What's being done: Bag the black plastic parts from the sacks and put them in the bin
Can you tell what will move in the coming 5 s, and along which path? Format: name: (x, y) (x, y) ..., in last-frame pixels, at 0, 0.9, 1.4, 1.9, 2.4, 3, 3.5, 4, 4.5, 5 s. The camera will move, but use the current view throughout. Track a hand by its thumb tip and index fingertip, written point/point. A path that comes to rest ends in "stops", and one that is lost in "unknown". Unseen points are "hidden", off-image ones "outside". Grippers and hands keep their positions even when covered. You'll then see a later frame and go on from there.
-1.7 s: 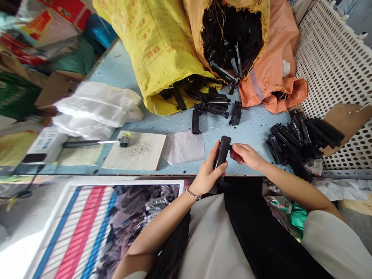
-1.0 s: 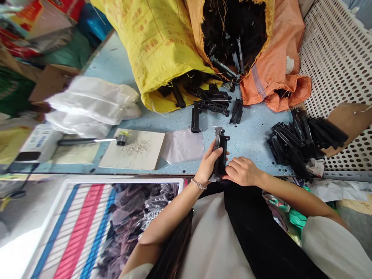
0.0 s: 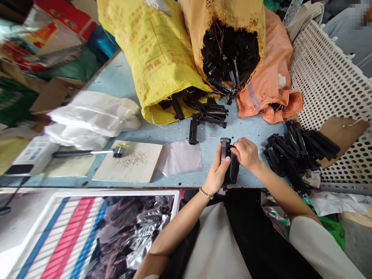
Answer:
black plastic part: (226, 157) (226, 167) stops
black plastic part: (213, 119) (210, 117) (213, 148) (210, 160) (219, 161) stops
black plastic part: (216, 109) (216, 109) (216, 109) (216, 109) (216, 109) (206, 147) (214, 165) (203, 163) (220, 161) (220, 161)
black plastic part: hidden hidden hidden hidden hidden (214, 108) (214, 108) (214, 108) (216, 108) (219, 162)
left hand: (230, 158)/(222, 144) (222, 157)/(222, 156) (214, 143)/(213, 136) (213, 150)/(211, 145) (216, 155)/(217, 156) (205, 138)/(210, 138) (216, 156)/(218, 160) (207, 157)/(201, 152) (210, 154)/(207, 146) (220, 156)/(224, 156)
right hand: (231, 146)/(233, 149) (217, 124)/(217, 119) (227, 150)/(225, 151) (220, 161)/(223, 166) (217, 131)/(217, 130) (218, 171)/(213, 160) (225, 153)/(223, 159) (213, 167)/(214, 172) (219, 115)/(220, 119) (228, 152)/(227, 147)

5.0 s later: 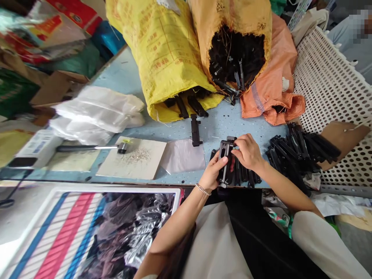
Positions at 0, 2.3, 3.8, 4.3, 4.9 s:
black plastic part: (226, 161) (213, 163) (238, 147) (217, 160) (216, 160)
black plastic part: (196, 130) (196, 130) (210, 109) hidden hidden
left hand: (227, 156)/(229, 156) (218, 161)/(213, 157) (203, 108)/(203, 107) (211, 155)/(211, 151) (218, 180)/(220, 160)
right hand: (234, 152)/(232, 148) (221, 185)/(224, 186) (245, 155)/(242, 153) (224, 168)/(221, 161) (221, 180)/(225, 159)

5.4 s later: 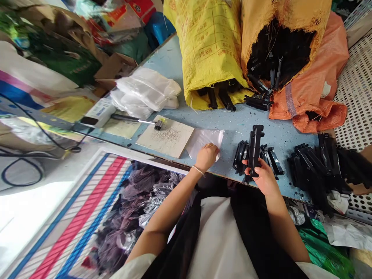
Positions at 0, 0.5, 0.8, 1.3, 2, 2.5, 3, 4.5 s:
black plastic part: (240, 156) (240, 156) (240, 156) (240, 156) (240, 156) (240, 156) (239, 146) (238, 156)
black plastic part: (254, 152) (242, 156) (220, 159) (223, 161) (217, 159) (154, 209) hidden hidden
clear plastic bag: (206, 143) (208, 145) (210, 145) (208, 145) (208, 148) (161, 205) hidden hidden
left hand: (217, 151)/(217, 154) (215, 150)/(211, 150) (207, 151)/(207, 149) (203, 152)/(205, 152) (199, 158)/(203, 140) (161, 205)/(169, 194) unknown
right hand: (254, 168)/(252, 161) (250, 171)/(238, 166) (231, 166)/(219, 166) (232, 167)/(219, 166) (224, 163)/(212, 164) (224, 171)/(215, 168) (249, 143)/(242, 139) (243, 169)/(240, 169)

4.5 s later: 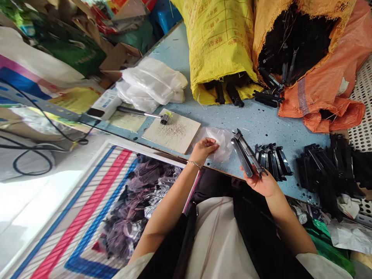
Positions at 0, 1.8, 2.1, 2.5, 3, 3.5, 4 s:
black plastic part: (274, 162) (274, 162) (274, 162) (274, 162) (274, 162) (274, 162) (263, 162)
black plastic part: (262, 157) (257, 162) (254, 162) (253, 156) (236, 155) (177, 208) hidden
clear plastic bag: hidden (214, 144) (215, 143) (215, 143) (214, 143) (182, 186) hidden
left hand: (221, 146)/(213, 143) (181, 178)/(179, 178) (230, 153)/(229, 153) (224, 144)/(221, 148) (217, 156)/(226, 142) (185, 203)/(192, 194) (199, 174)/(198, 177)
right hand: (252, 168)/(248, 168) (258, 170)/(255, 162) (259, 170)/(259, 165) (256, 166)/(252, 165) (237, 161)/(232, 161) (265, 170)/(263, 163) (265, 172)/(264, 166)

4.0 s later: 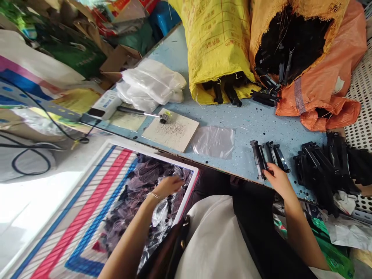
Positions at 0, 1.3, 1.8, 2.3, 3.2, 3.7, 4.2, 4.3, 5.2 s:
black plastic part: (280, 157) (280, 157) (275, 154) (270, 153) (253, 152) (253, 155) (245, 165) (247, 164) (233, 155)
black plastic part: (259, 159) (234, 155) (162, 199) hidden hidden hidden hidden hidden hidden
clear plastic bag: (213, 142) (216, 143) (169, 192) hidden hidden hidden hidden hidden hidden
clear plastic bag: hidden hidden (213, 143) (213, 143) (214, 142) (216, 144) (215, 145) (216, 147) (226, 145)
left hand: (198, 171)/(196, 175) (223, 158)/(234, 146) (176, 197)/(183, 191) unknown
right hand: (263, 169)/(262, 164) (237, 161)/(233, 164) (268, 162)/(268, 155) (273, 164)/(272, 162) (255, 162)/(252, 164) (256, 167)/(254, 167) (250, 173)/(243, 175) (249, 172)/(241, 171) (235, 160)/(232, 159)

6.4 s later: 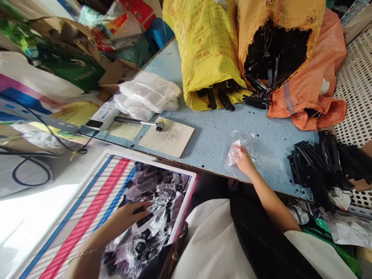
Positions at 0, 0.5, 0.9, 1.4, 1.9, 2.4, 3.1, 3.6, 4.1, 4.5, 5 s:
clear plastic bag: (240, 150) (241, 148) (241, 147) (208, 140) (200, 140) (203, 143) (203, 143) (199, 143) (195, 143) stops
beige square board: (167, 137) (167, 137) (165, 136) (163, 138) (163, 137) (165, 137) (165, 138) (163, 137) (158, 138) stops
right hand: (233, 154)/(230, 147) (232, 151)/(230, 142) (232, 147)/(239, 136) (199, 154)/(199, 142) (194, 149)/(195, 139) (203, 148)/(199, 139) (199, 152)/(195, 142) (199, 153)/(195, 143) (193, 151)/(190, 142) (193, 152)/(190, 142) (189, 146)/(186, 125)

